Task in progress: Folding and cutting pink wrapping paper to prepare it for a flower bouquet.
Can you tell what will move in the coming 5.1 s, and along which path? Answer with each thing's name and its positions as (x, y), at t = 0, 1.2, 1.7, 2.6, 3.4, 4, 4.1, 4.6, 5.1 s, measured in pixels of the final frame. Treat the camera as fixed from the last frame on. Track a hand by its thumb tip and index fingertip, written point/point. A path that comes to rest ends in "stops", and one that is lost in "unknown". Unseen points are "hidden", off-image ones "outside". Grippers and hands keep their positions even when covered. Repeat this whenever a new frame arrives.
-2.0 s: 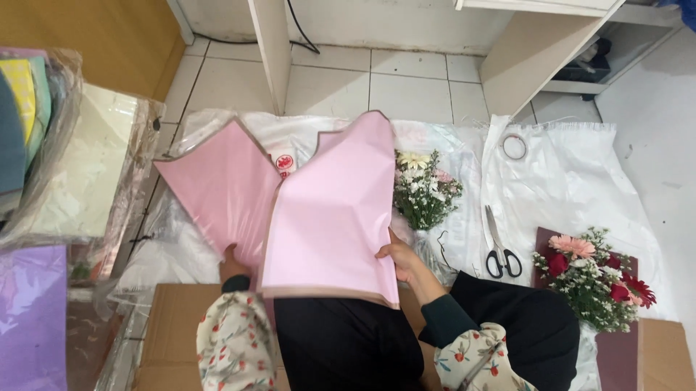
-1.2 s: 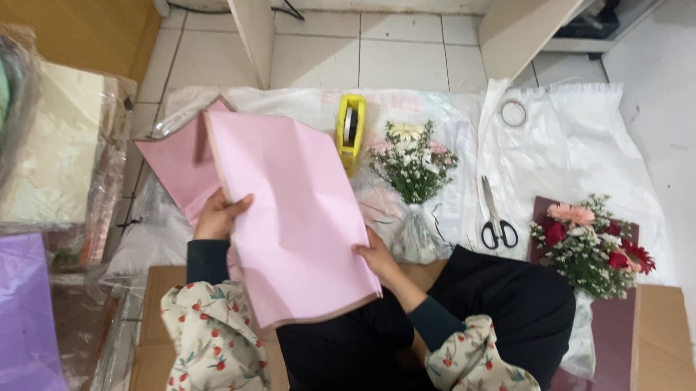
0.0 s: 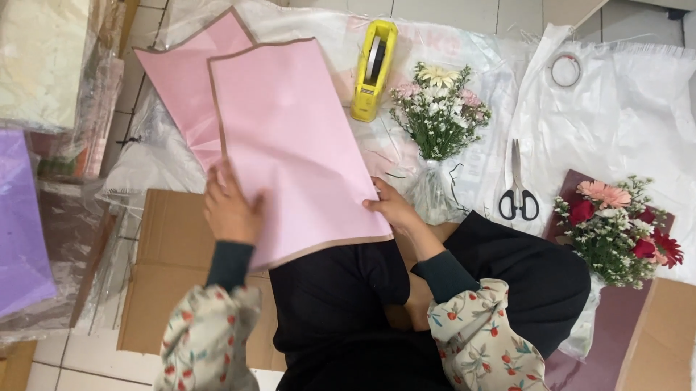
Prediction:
light pink wrapping paper sheet: (294, 154) (295, 140) (291, 136) (291, 136) (291, 148) (293, 157) (293, 157) (292, 157) (283, 154)
black-handled scissors: (518, 185) (526, 179) (437, 264) (425, 264) (399, 238) (393, 238) (389, 228) (385, 217) (375, 197)
left hand: (264, 192)/(233, 164) (331, 220)/(341, 198) (330, 212)/(341, 185) (332, 213)/(341, 186) (307, 242)/(315, 205) (311, 257)/(315, 212) (312, 257)/(316, 212) (314, 255)/(319, 210) (316, 251)/(322, 208)
right hand: (364, 201)/(365, 178) (504, 199)/(505, 206) (459, 293)/(413, 316) (453, 290)/(404, 312) (422, 262)/(369, 282) (424, 269)/(376, 289) (415, 254)/(371, 276) (406, 239)/(376, 263) (396, 211)/(369, 238)

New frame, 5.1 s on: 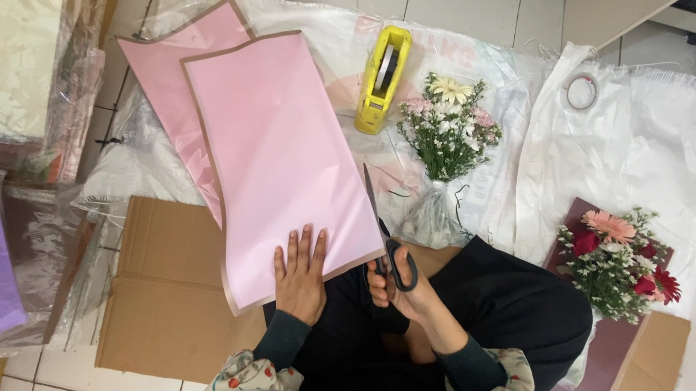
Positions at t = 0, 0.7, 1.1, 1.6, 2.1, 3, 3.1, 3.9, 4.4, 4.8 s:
light pink wrapping paper sheet: (283, 171) (291, 167) (293, 159) (314, 145) (324, 172) (324, 183) stops
black-handled scissors: (386, 239) (363, 186) (344, 127) (359, 2) outside (520, 212) stops
left hand: (313, 275)/(323, 233) (311, 276)/(320, 233) (310, 277)/(320, 233) (311, 257)/(321, 227) (312, 267)/(322, 227) (328, 266)/(328, 254) (327, 264)/(325, 261) (354, 272)/(351, 255) (361, 253)/(362, 246) (362, 249)/(364, 247)
right hand: (404, 248)/(373, 271) (372, 195)/(346, 204) (357, 136)/(346, 168) (380, 22)/(350, 55) (529, 4)/(476, 25) (414, 237)/(416, 216) (381, 256)/(401, 221) (369, 240)/(366, 230) (371, 248)/(369, 242) (376, 251)/(372, 243)

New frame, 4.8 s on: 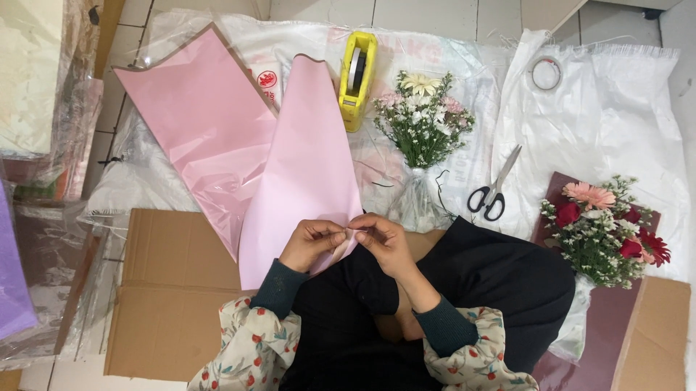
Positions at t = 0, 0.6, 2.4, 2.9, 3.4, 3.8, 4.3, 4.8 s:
light pink wrapping paper sheet: (304, 176) (304, 175) (337, 191) (343, 194) (336, 194) (330, 200) (319, 237) (320, 235)
left hand: (346, 237)/(348, 235) (349, 237)/(351, 237) (252, 237)/(254, 198) (293, 220)/(288, 229) (256, 238)/(262, 234) (246, 230)/(251, 233) (263, 294)/(258, 280) (275, 261)/(259, 226)
right hand: (354, 233)/(351, 226) (354, 238)/(350, 227) (422, 207)/(415, 200) (438, 212)/(432, 199) (409, 225)/(400, 212) (380, 252)/(380, 241) (392, 248)/(387, 240) (382, 256)/(377, 242)

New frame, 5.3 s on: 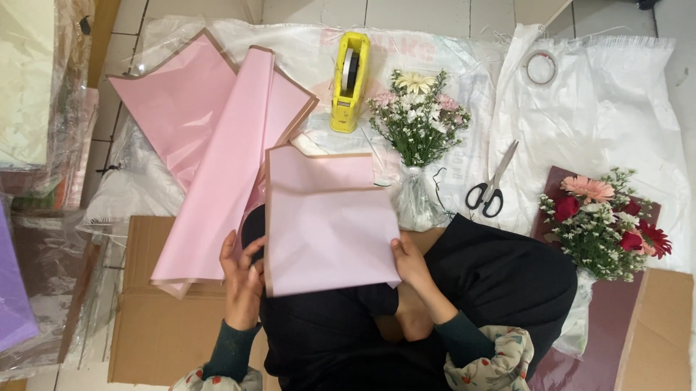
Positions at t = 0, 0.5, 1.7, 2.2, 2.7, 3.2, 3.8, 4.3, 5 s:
light pink wrapping paper sheet: (328, 228) (330, 225) (323, 234) (326, 230) (330, 233) (328, 237) (329, 233) (346, 201) (362, 140)
left hand: (257, 269)/(232, 234) (262, 289)/(257, 278) (371, 326)/(377, 320) (299, 250)/(294, 251) (308, 249)/(305, 251) (308, 249)/(304, 250) (316, 256)/(302, 244) (339, 249)/(346, 234) (366, 181)/(360, 186)
right hand: (394, 238)/(389, 234) (409, 236)/(404, 233) (376, 251)/(380, 231) (384, 239)/(389, 222) (390, 241)/(397, 211) (389, 248)/(394, 216) (394, 243)/(398, 217) (402, 223)/(409, 202) (465, 178)/(466, 182)

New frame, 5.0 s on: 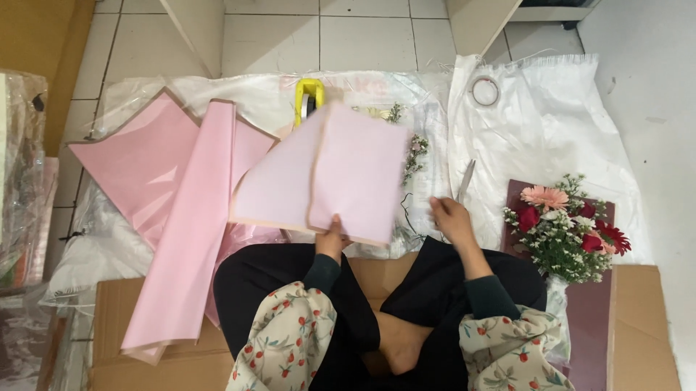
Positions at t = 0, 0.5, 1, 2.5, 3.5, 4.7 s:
light pink wrapping paper sheet: (328, 176) (314, 171) (306, 174) (310, 179) (320, 187) (340, 188)
black-handled scissors: (459, 200) (458, 200) (430, 245) (384, 242) (386, 218) (458, 201)
left hand: (337, 215)/(333, 219) (314, 210)/(321, 211) (320, 213)/(329, 213) (325, 216)/(335, 217) (333, 224)/(342, 231) (368, 235)/(358, 238)
right hand: (431, 201)/(433, 203) (445, 213)/(459, 212) (427, 266)/(418, 256) (403, 253)/(374, 265) (401, 219)/(388, 215) (436, 211)/(458, 201)

